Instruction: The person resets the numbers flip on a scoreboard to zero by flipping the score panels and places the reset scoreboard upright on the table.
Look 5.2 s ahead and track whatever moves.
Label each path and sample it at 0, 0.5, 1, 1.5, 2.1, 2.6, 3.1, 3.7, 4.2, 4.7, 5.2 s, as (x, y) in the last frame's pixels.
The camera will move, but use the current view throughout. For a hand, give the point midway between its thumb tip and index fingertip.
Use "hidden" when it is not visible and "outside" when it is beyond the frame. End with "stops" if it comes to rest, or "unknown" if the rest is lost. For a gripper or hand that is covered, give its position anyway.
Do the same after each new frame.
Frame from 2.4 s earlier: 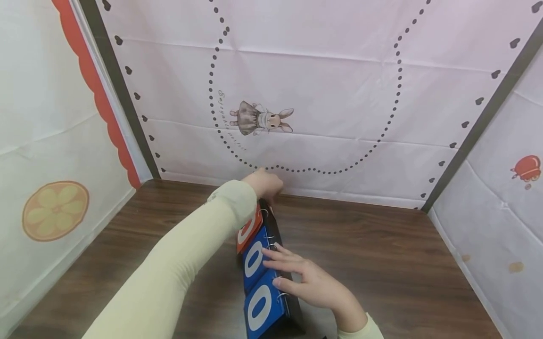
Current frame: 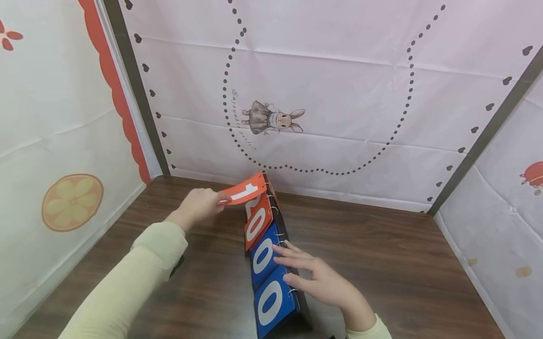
left hand: (218, 203) (234, 206) (241, 204) (259, 173) (269, 203) (279, 179) (262, 150) (224, 173) (226, 198) (238, 204) (240, 205)

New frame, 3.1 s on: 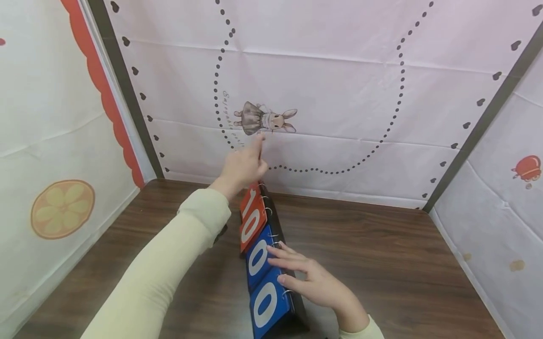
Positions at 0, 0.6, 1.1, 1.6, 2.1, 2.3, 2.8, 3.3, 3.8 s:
left hand: (254, 151) (217, 175) (220, 200) (233, 205) (235, 207) (233, 200) (248, 186) (239, 184) unknown
right hand: (263, 267) (262, 267) (262, 266) (262, 266) (262, 265) (265, 260) (270, 279) (303, 258) unknown

